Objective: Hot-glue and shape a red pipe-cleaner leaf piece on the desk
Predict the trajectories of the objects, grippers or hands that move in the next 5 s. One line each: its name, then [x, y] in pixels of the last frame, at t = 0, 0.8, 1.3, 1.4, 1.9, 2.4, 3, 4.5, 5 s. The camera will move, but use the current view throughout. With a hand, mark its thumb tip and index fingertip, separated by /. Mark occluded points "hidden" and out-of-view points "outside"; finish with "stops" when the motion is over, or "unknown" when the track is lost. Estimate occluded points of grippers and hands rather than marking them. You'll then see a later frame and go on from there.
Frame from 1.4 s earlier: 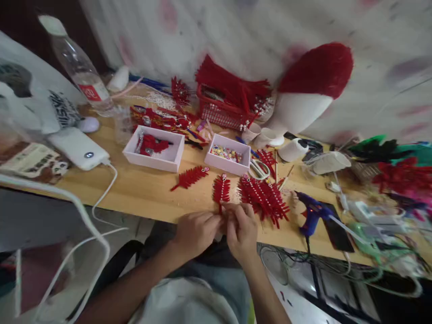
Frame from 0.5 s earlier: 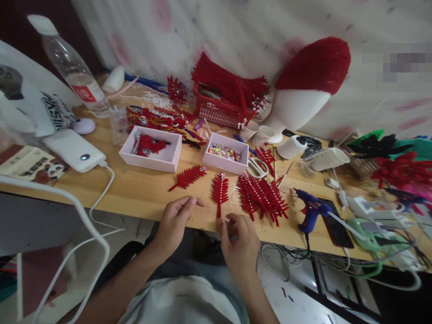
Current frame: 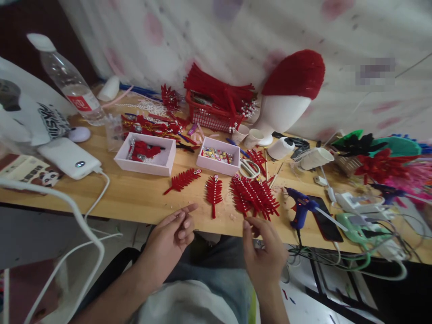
left hand: [191, 215]/[195, 208] [181, 216]/[177, 233] [181, 218]/[180, 237] [181, 220]/[181, 239] [182, 220]/[181, 239] [184, 220]/[183, 240] [188, 221]/[186, 239] [210, 225]/[215, 243] [210, 225]/[214, 242]
right hand: [249, 226]/[247, 225] [208, 218]/[220, 222] [266, 193]/[252, 181] [263, 193]/[248, 183] [253, 188]/[254, 192] [289, 162]/[292, 166] [266, 192]/[258, 191] [299, 247]/[298, 261] unknown

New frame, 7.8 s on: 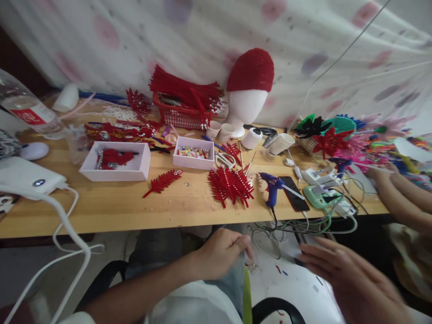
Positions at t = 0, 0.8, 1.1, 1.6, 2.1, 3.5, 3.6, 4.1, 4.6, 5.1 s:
red pipe-cleaner leaf with jeweled tip: [164, 182] [164, 182] [164, 182] [164, 182] [164, 182] [177, 187] [184, 190] stops
left hand: [251, 237]/[252, 261] [243, 244]/[240, 244] [231, 237]/[229, 238] [232, 237]/[227, 243] [234, 239]/[234, 244] [171, 202]/[171, 205] [179, 205]/[180, 209] [170, 206]/[172, 207] [169, 212]/[175, 190] [148, 203]/[153, 186]
right hand: [334, 254]/[312, 240] [268, 236]/[232, 230] [276, 235]/[251, 229] [281, 245]/[259, 232] unknown

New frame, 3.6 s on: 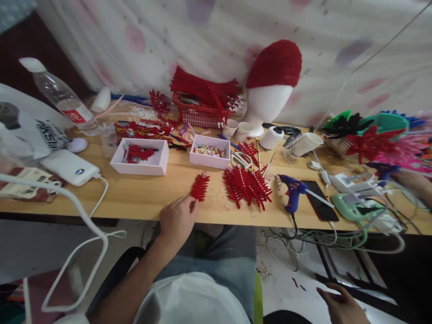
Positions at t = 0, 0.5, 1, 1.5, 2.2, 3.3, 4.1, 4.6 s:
left hand: [194, 202]/[194, 206] [186, 202]/[188, 203] [185, 207]/[191, 187] [165, 197]/[170, 181] [164, 191]/[159, 205] [175, 196]/[171, 202] [173, 195]/[173, 196] [166, 198]/[157, 205]
right hand: [322, 284]/[323, 289] [313, 281]/[310, 286] unknown

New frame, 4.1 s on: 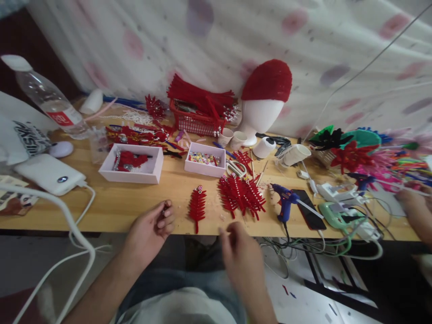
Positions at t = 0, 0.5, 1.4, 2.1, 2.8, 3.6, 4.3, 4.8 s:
blue hot glue gun: [286, 198] [289, 199] [233, 203] [226, 200] [225, 203] [223, 204] [293, 208] [290, 196]
left hand: [166, 205]/[167, 206] [159, 207]/[149, 217] [195, 204]/[197, 204] [198, 204]/[199, 209] [200, 203]/[200, 208] [200, 204]/[201, 207] stops
right hand: [225, 228]/[229, 234] [279, 200]/[282, 203] [229, 211]/[228, 213] [223, 207]/[223, 209] [221, 210]/[220, 211] [221, 211]/[221, 214] [282, 213]/[281, 213] [283, 199]/[282, 203]

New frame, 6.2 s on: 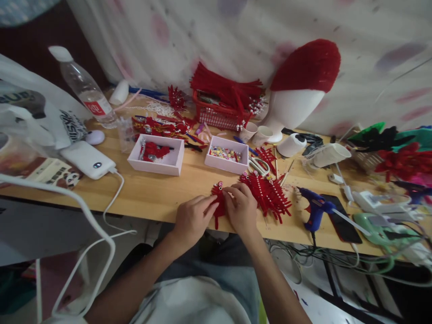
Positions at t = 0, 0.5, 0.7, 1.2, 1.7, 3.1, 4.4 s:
blue hot glue gun: [316, 205] [316, 205] [316, 205] [316, 205] [316, 205] [316, 205] [340, 210]
left hand: [216, 203]/[219, 199] [215, 206]/[218, 203] [215, 206]/[218, 204] [217, 208]/[218, 207] [218, 209]/[219, 208] [202, 196]/[208, 198] [196, 205]/[192, 213]
right hand: [228, 192]/[222, 192] [226, 191]/[219, 190] [230, 195]/[223, 190] [230, 201]/[221, 195] [229, 202]/[221, 193] [228, 223]/[227, 230] [332, 209]/[325, 206]

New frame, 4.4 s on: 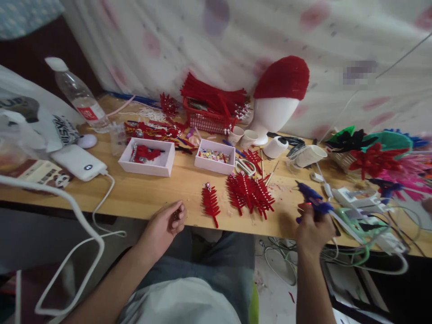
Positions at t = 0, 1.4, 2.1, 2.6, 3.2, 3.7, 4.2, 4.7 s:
blue hot glue gun: [314, 202] [229, 202] [229, 202] [229, 202] [233, 205] [268, 212] [304, 199] [302, 200]
left hand: [184, 201]/[180, 209] [206, 206]/[208, 205] [206, 206]/[208, 206] [206, 206]/[208, 206] [206, 206]/[208, 207] [206, 205]/[208, 207] [196, 193]/[187, 208] [210, 213]/[203, 227]
right hand: [308, 201]/[304, 201] [231, 209]/[231, 212] [231, 211]/[232, 216] [230, 210]/[231, 213] [232, 212]/[232, 213] [266, 220]/[266, 216] [298, 202]/[298, 203] [294, 205]/[295, 208]

